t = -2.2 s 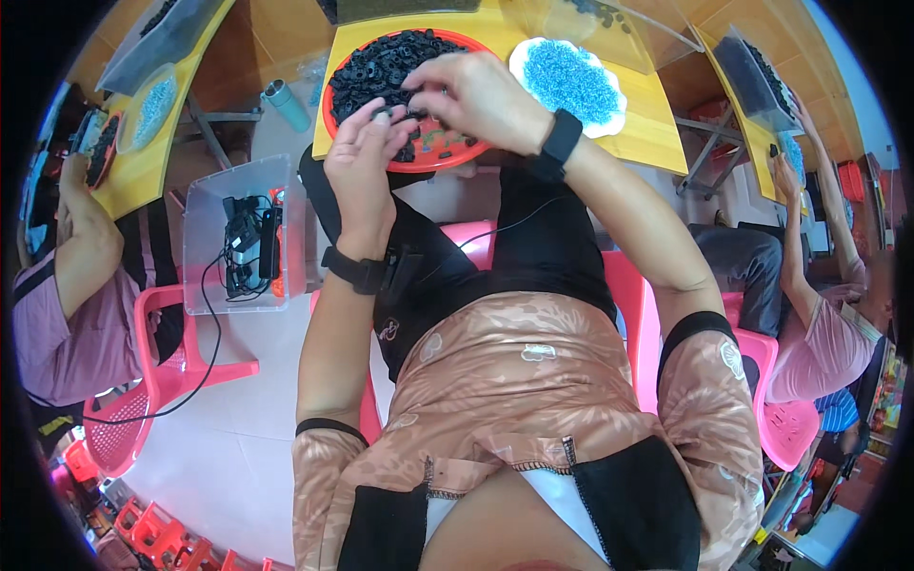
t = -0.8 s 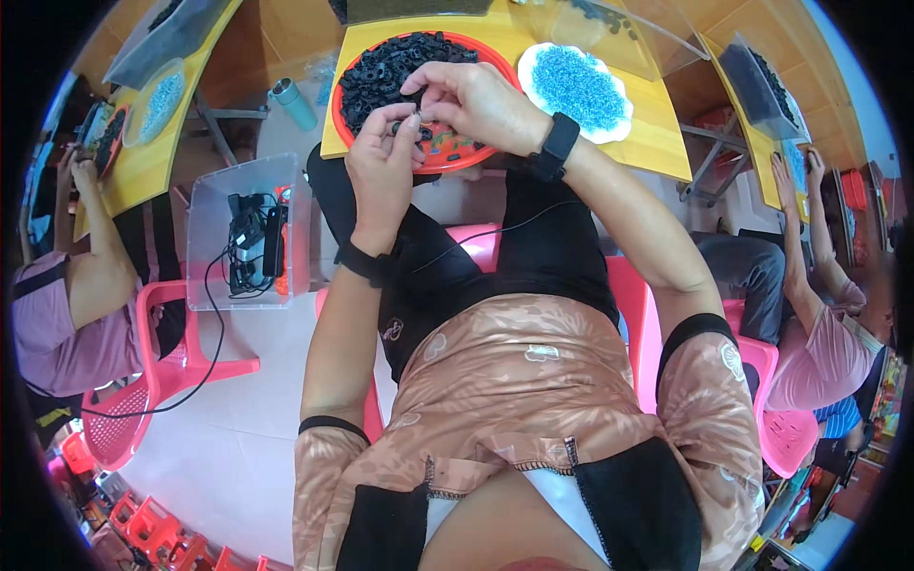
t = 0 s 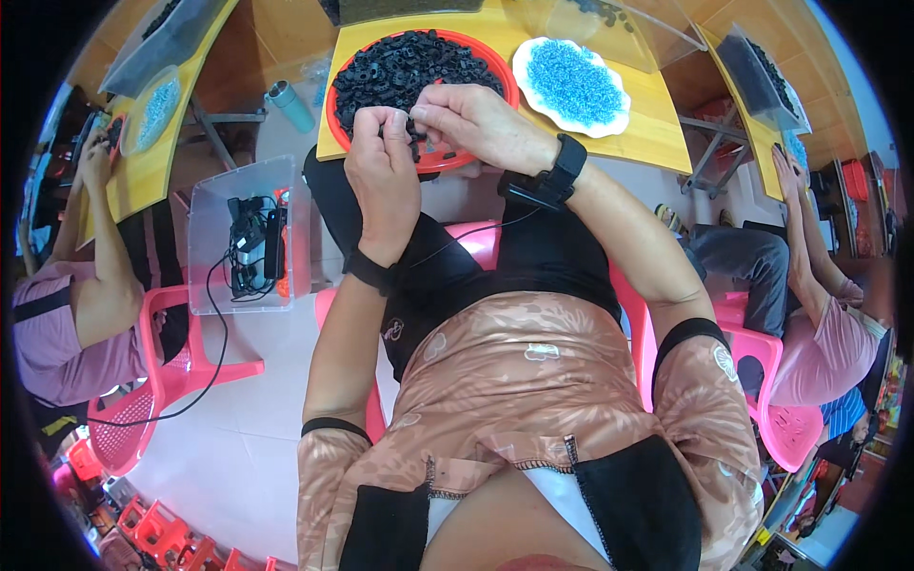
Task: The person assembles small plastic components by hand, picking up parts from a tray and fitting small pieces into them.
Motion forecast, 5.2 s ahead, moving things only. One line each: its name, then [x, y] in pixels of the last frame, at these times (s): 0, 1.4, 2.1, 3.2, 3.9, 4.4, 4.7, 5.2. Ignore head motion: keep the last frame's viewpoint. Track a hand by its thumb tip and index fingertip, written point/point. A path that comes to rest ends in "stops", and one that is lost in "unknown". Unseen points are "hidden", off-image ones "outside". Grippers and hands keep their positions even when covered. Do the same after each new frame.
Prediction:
small black plastic housing: [407, 123] [421, 110] [417, 122] [427, 122] [460, 126] [443, 119] [413, 139] [432, 166]
left hand: [396, 114]/[400, 124] [420, 120]/[412, 118] [411, 115]/[426, 125] [416, 122]/[422, 106] [445, 139]/[453, 115] [430, 129]/[435, 104] [396, 143]/[402, 127] [418, 165]/[420, 150]
right hand: [419, 116]/[424, 127] [432, 114]/[432, 130] [461, 106]/[459, 96] [466, 131]/[464, 120] [487, 130]/[476, 114] [488, 114]/[483, 103] [465, 144]/[463, 134] [453, 176]/[452, 165]

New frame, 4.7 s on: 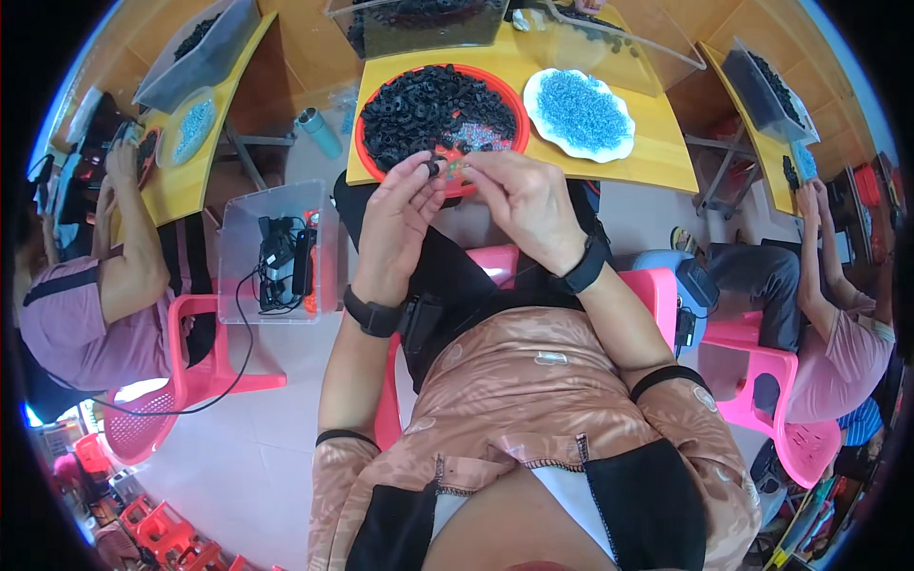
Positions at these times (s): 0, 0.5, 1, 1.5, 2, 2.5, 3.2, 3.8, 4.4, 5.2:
small black plastic housing: [433, 168] [449, 193] [421, 183] [407, 178] [409, 180] [422, 178] [431, 178] [439, 185] [449, 190] [455, 189]
small black plastic cover: hidden hidden hidden hidden hidden [447, 140] [436, 174] [444, 183] [454, 187] [459, 185]
left hand: [417, 172]/[423, 157] [437, 192]/[439, 178] [403, 185]/[414, 173] [390, 181]/[399, 170] [392, 180]/[401, 169] [407, 182]/[411, 172] [424, 186]/[422, 175] [436, 190]/[433, 174] [448, 193]/[445, 184] [455, 196]/[449, 197]
right hand: [478, 173]/[476, 164] [468, 202]/[467, 192] [475, 141]/[478, 136] [476, 141]/[472, 143] [475, 156]/[477, 145] [454, 144]/[443, 136] [450, 173]/[442, 169] [456, 183]/[446, 179] [467, 190]/[462, 194] [470, 197]/[466, 190]

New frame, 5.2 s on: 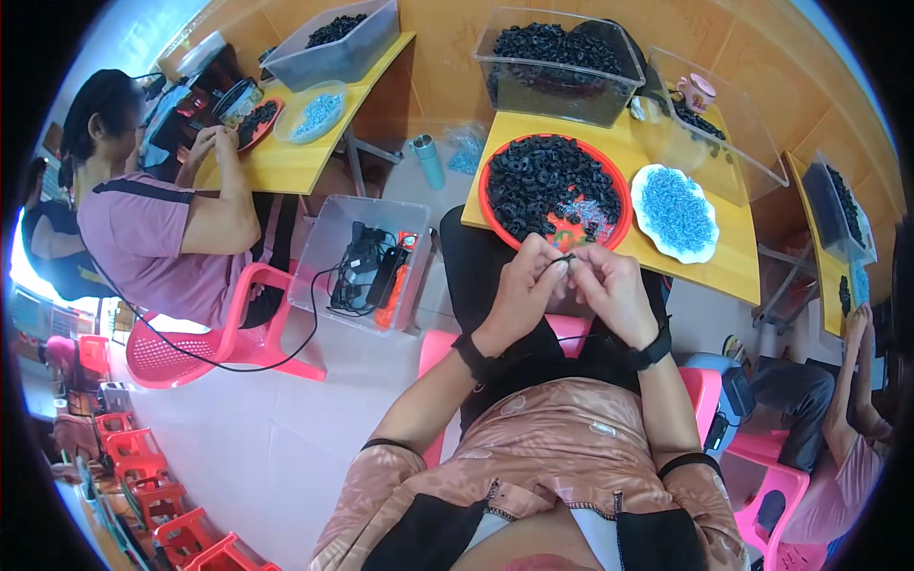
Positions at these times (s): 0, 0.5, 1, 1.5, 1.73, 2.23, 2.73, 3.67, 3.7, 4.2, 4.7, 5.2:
small black plastic housing: hidden hidden hidden hidden hidden [541, 244] [543, 250] [548, 232] [549, 231] [551, 221] [554, 224] [548, 237]
left hand: [561, 266]/[556, 265] [557, 258]/[551, 258] [541, 250]/[542, 246] [539, 245]/[536, 243] [536, 243]/[534, 242] [533, 240]/[540, 234] [534, 241]/[543, 239] [562, 222]/[565, 218] [565, 220]/[568, 216] [554, 227]/[561, 213] [548, 222]/[552, 212] [533, 233]/[544, 232]
right hand: [574, 271]/[572, 264] [559, 272]/[564, 244] [721, 120]/[727, 104] [570, 183]/[572, 170] [557, 191]/[559, 176] [555, 248]/[553, 236] [577, 211]/[584, 203] [580, 220]/[582, 212] [580, 218]/[580, 210] [585, 207]/[580, 189] [589, 221]/[588, 199] [573, 239]/[577, 213]

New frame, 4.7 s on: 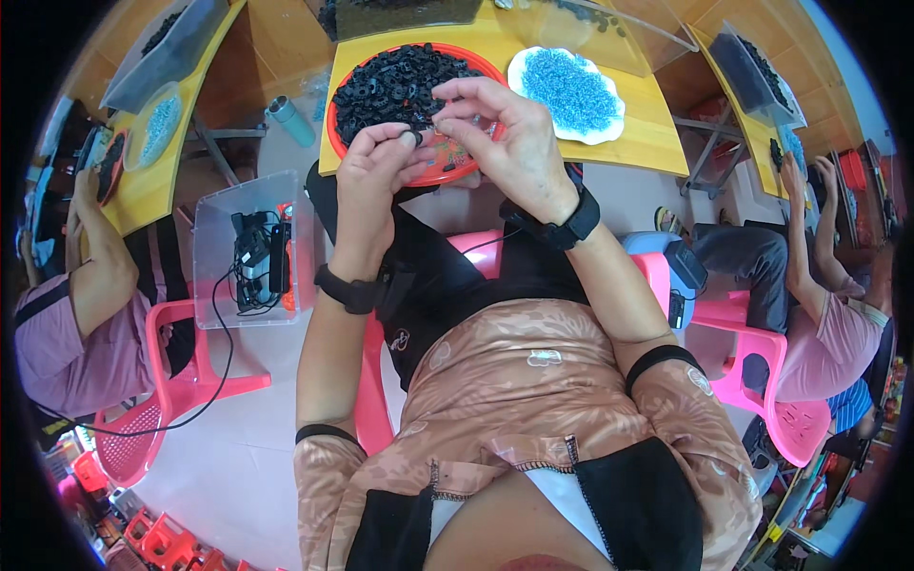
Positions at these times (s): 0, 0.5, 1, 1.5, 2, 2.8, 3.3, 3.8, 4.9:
small black plastic housing: [416, 138] [413, 156] [415, 173] [420, 173] [419, 173] [406, 168] [407, 170] [417, 174] [437, 203]
small black plastic cover: hidden hidden hidden hidden hidden [416, 164] [414, 168] [423, 174] [441, 200]
left hand: [407, 139]/[411, 126] [394, 157]/[407, 151] [401, 177]/[404, 166] [402, 176]/[416, 167] [400, 176]/[413, 167] [391, 174]/[403, 158] [398, 174]/[403, 159] [410, 177]/[414, 164] [434, 206]/[435, 189]
right hand: [453, 122]/[445, 96] [440, 148]/[435, 117] [437, 174]/[429, 157] [460, 103]/[465, 100] [442, 96]/[444, 89] [429, 164]/[423, 160] [428, 168]/[423, 167] [437, 175]/[427, 174] [451, 206]/[451, 208]

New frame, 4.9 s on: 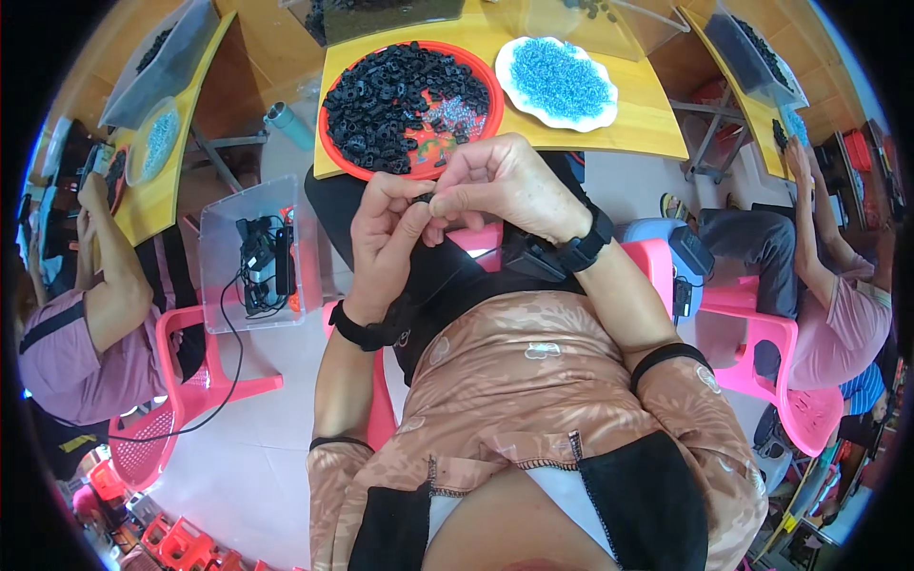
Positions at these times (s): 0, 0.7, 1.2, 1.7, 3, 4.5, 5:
left hand: [422, 203]/[423, 187] [272, 470]/[294, 407] [277, 446]/[295, 374] [316, 199]/[351, 139] [385, 166]/[383, 141] [378, 164]/[382, 144] unknown
right hand: [437, 203]/[439, 205] outside [415, 103]/[432, 90] [419, 104]/[433, 92] [425, 137]/[428, 136] [403, 149]/[399, 143] [437, 162]/[451, 133]

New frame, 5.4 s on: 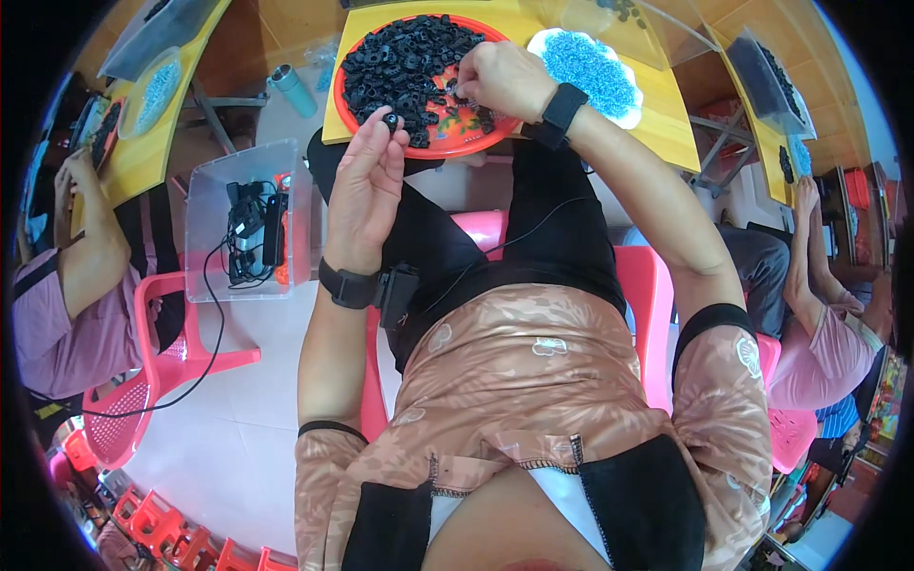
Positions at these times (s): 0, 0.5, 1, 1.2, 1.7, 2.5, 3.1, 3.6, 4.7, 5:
small black plastic housing: [391, 121] [396, 125] [417, 134] [422, 136] [439, 147] [449, 157] [451, 163] [448, 160] [441, 144] [440, 140]
small black plastic cover: hidden hidden [427, 133] [429, 134] [443, 144] [454, 155] [456, 161] [453, 157] [444, 143] [443, 138]
left hand: [375, 131]/[383, 109] [380, 133]/[386, 111] [407, 139]/[409, 122] [413, 139]/[415, 123] [437, 155]/[437, 146] [447, 162]/[446, 157] [451, 169]/[448, 163] [443, 160]/[446, 156] [429, 147]/[433, 147] [430, 147]/[438, 132]
right hand: [460, 88]/[468, 86] [450, 114]/[453, 105] [442, 131]/[428, 108] [446, 130]/[433, 106] [460, 148]/[472, 121] [469, 152]/[473, 117] [470, 156]/[481, 125] [468, 158]/[478, 134] [448, 163]/[449, 124] [456, 167]/[452, 124]

